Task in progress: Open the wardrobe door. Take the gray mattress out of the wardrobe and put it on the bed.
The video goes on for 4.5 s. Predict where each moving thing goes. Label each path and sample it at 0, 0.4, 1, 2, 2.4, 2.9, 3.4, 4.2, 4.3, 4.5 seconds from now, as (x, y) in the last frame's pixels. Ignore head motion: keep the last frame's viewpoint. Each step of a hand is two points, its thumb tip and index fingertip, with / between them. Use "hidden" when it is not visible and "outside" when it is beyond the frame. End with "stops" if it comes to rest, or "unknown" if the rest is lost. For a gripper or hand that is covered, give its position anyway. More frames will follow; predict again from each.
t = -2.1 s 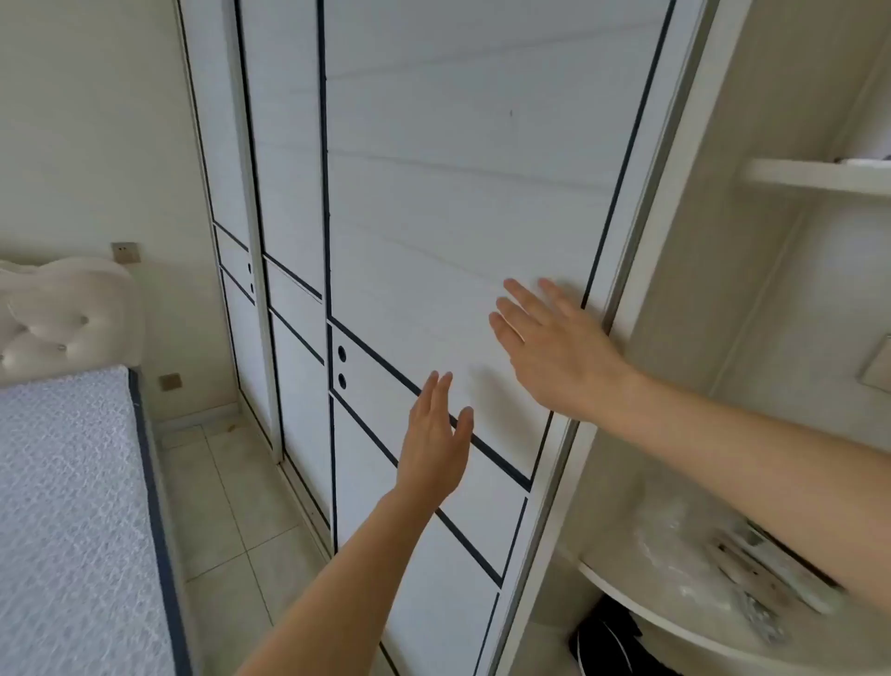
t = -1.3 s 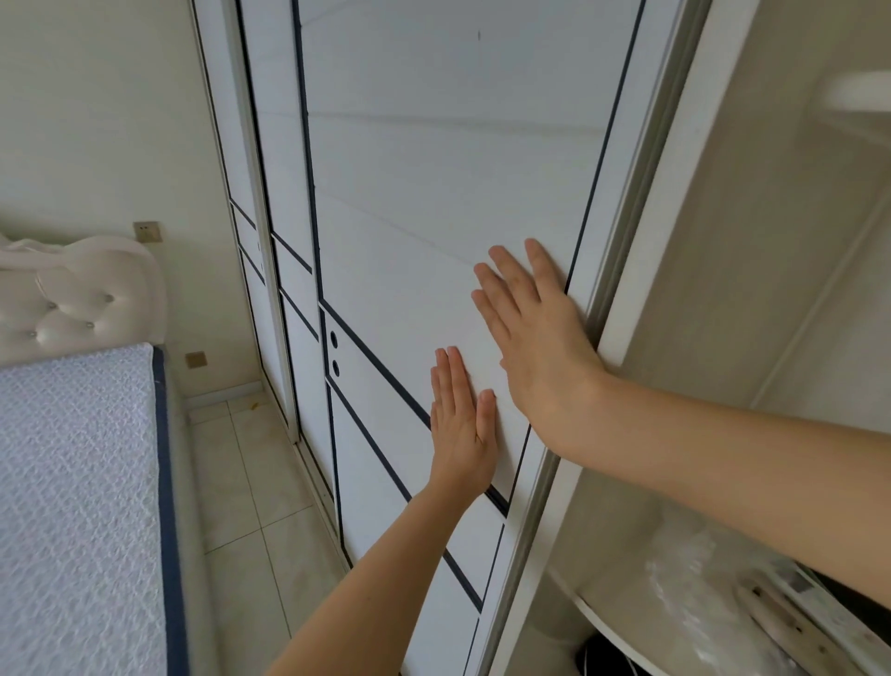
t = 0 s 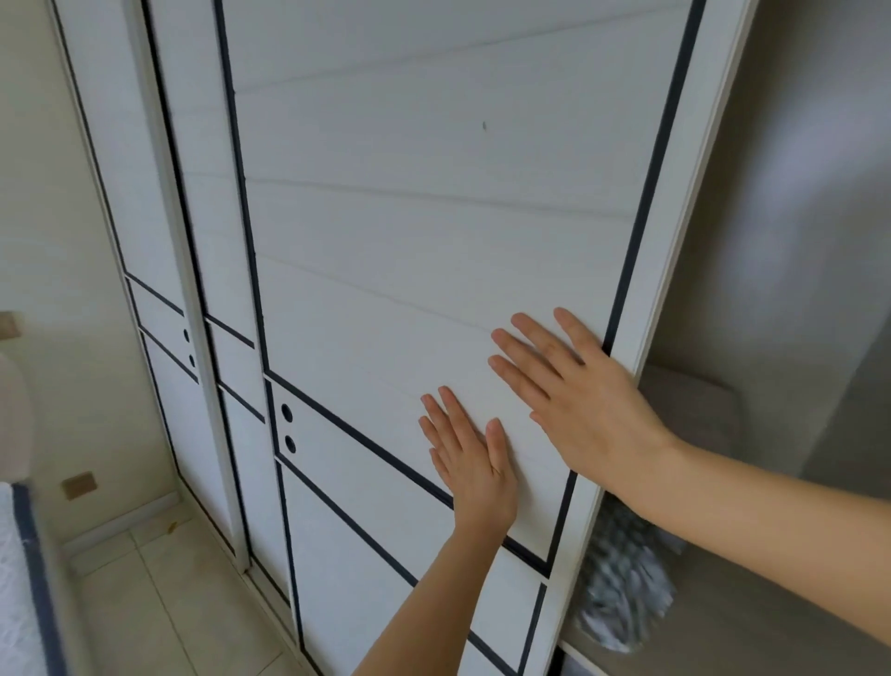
white sliding wardrobe door with black trim: (418, 314) (357, 291) (300, 269) (271, 267) (269, 266) (348, 424) stops
gray mattress pad with blue quilted panel: (696, 411) (696, 411) (696, 411) (696, 411) (696, 411) (696, 411) (696, 411) (530, 369) stops
left hand: (488, 422)/(439, 390) (404, 380)/(370, 356) (329, 342)/(305, 325) (295, 328)/(276, 311) (296, 327)/(279, 310) (349, 373)/(338, 345) (483, 418)/(483, 402) (532, 429)/(494, 403) (531, 429)/(490, 399) (524, 422)/(453, 401)
right hand: (523, 408)/(492, 345) (422, 364)/(392, 310) (339, 329)/(311, 279) (300, 309)/(277, 266) (281, 303)/(266, 270) (378, 352)/(370, 330) (546, 405)/(544, 390) (567, 350)/(583, 347) stops

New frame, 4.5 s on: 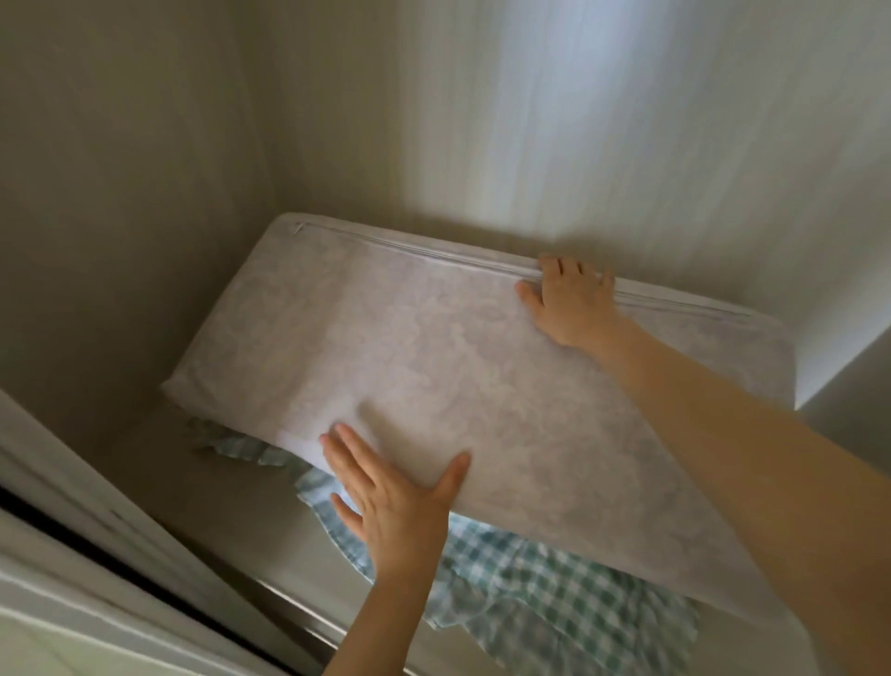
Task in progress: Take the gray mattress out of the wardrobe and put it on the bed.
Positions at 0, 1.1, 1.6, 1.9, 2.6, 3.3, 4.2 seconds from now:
gray mattress pad with blue quilted panel: (480, 390) (577, 453) (682, 637) outside hidden hidden outside
left hand: (472, 453)/(338, 428) (467, 476)/(305, 457) unknown
right hand: (522, 284)/(547, 264) (643, 252)/(691, 254) outside/(863, 434) outside/(798, 566) unknown

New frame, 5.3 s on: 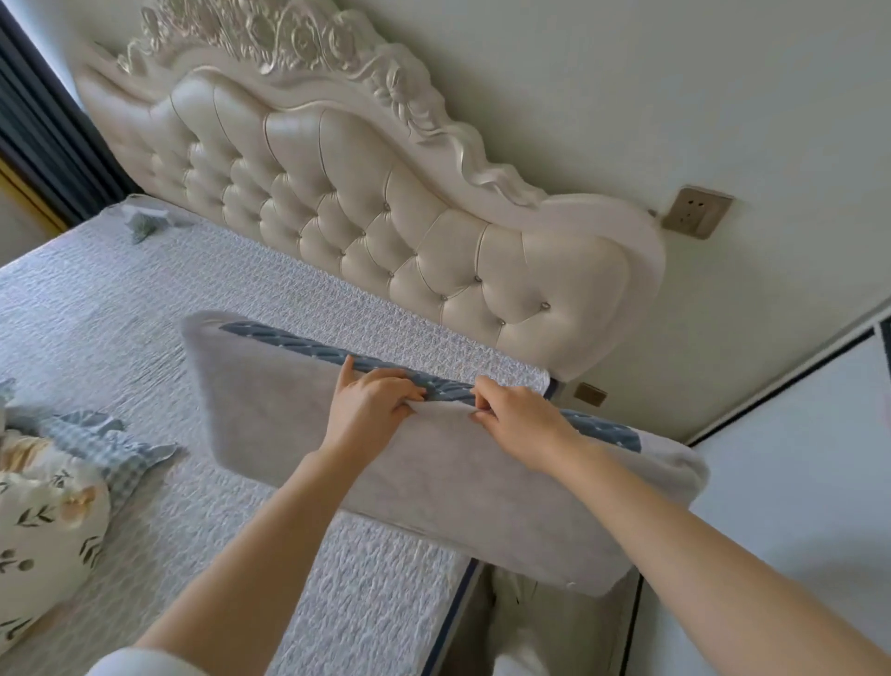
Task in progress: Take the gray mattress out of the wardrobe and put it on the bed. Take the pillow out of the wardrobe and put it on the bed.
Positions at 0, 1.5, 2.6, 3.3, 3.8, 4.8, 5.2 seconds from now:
gray mattress pad with blue quilted panel: (439, 453) (424, 436) (387, 355) (386, 357) (372, 344) (375, 360) (375, 360)
left hand: (408, 412)/(417, 398) (406, 447)/(360, 483) (394, 368)/(364, 377) (403, 392)/(359, 415) (386, 384)/(355, 398) (398, 459)/(404, 453) outside/(381, 663)
right hand: (473, 412)/(486, 410) (457, 415)/(466, 398) (408, 335)/(409, 311) (464, 354)/(505, 345) (446, 351)/(489, 335) (418, 409)/(405, 399) (389, 560)/(366, 558)

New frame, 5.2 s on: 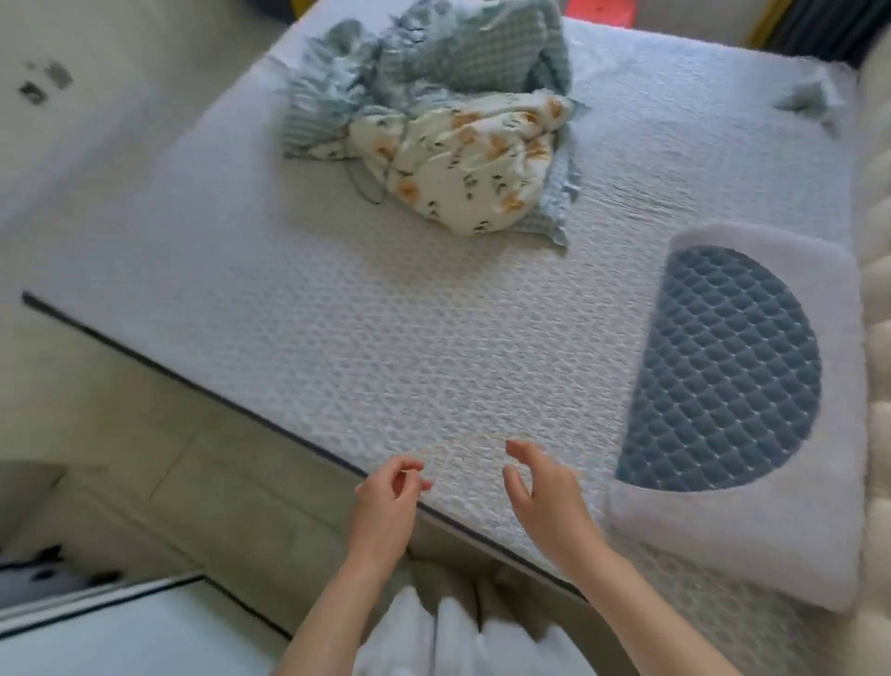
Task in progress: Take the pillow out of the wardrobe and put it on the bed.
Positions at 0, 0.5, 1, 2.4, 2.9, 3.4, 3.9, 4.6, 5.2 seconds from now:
left hand: (411, 474)/(426, 473) (116, 528)/(131, 517) outside outside outside outside outside unknown
right hand: (508, 468)/(505, 442) (209, 476)/(204, 451) outside outside outside outside outside unknown

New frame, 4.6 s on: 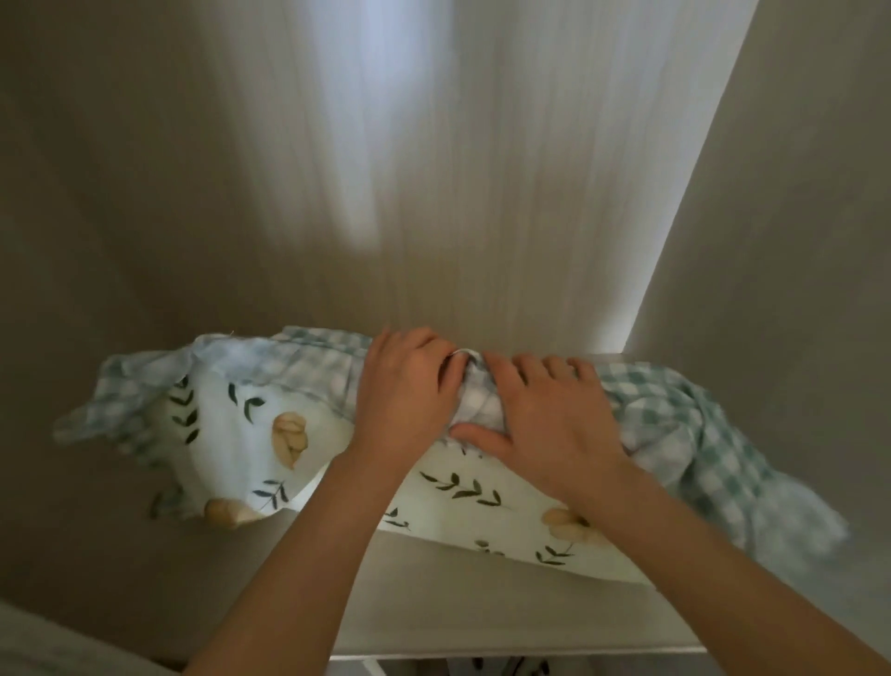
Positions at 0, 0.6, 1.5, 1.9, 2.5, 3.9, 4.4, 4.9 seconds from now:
floral pillow with green checked back: (439, 453) (489, 475) (471, 568) (488, 580) outside hidden hidden hidden
left hand: (455, 351)/(448, 362) (415, 467)/(370, 440) (425, 523)/(351, 522) (513, 624)/(393, 594) unknown
right hand: (456, 421)/(498, 369) (508, 355)/(540, 382) (525, 504)/(562, 474) (583, 534)/(596, 516) outside unknown

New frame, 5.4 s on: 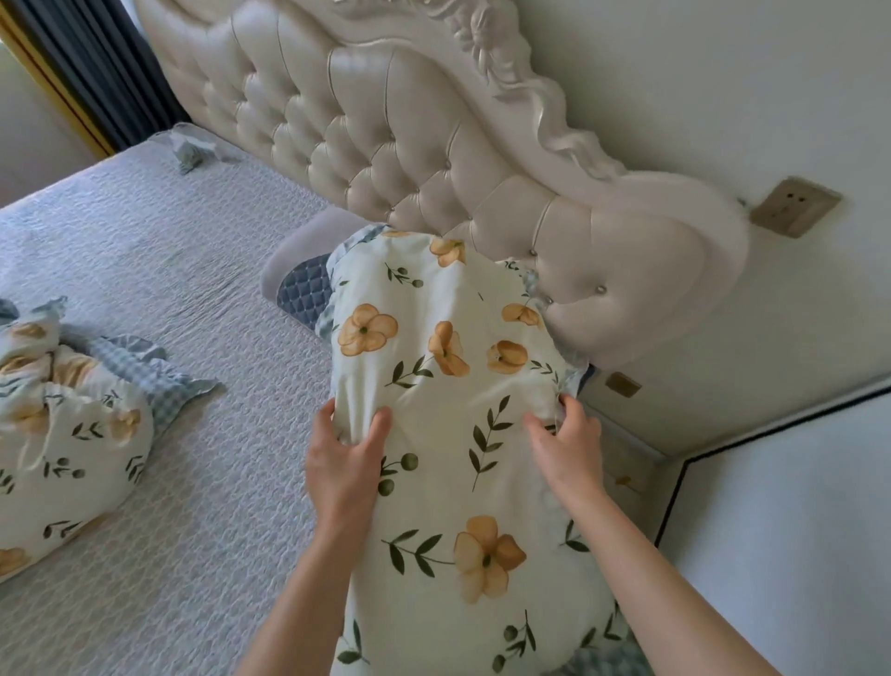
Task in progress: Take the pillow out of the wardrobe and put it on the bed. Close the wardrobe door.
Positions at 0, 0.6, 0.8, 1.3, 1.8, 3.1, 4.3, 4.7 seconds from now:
floral pillow with green checked back: (459, 446) (442, 293) (428, 252) (418, 263) (417, 259) (435, 256) hidden hidden
left hand: (380, 409)/(341, 397) (376, 291)/(338, 307) (374, 247)/(337, 267) (418, 308)/(375, 310) (421, 285)/(387, 313) (425, 430)/(411, 421) unknown
right hand: (528, 408)/(563, 390) (469, 270)/(485, 249) (450, 223)/(461, 204) (468, 256)/(456, 245) (463, 252)/(472, 248) (429, 370)/(410, 359) unknown

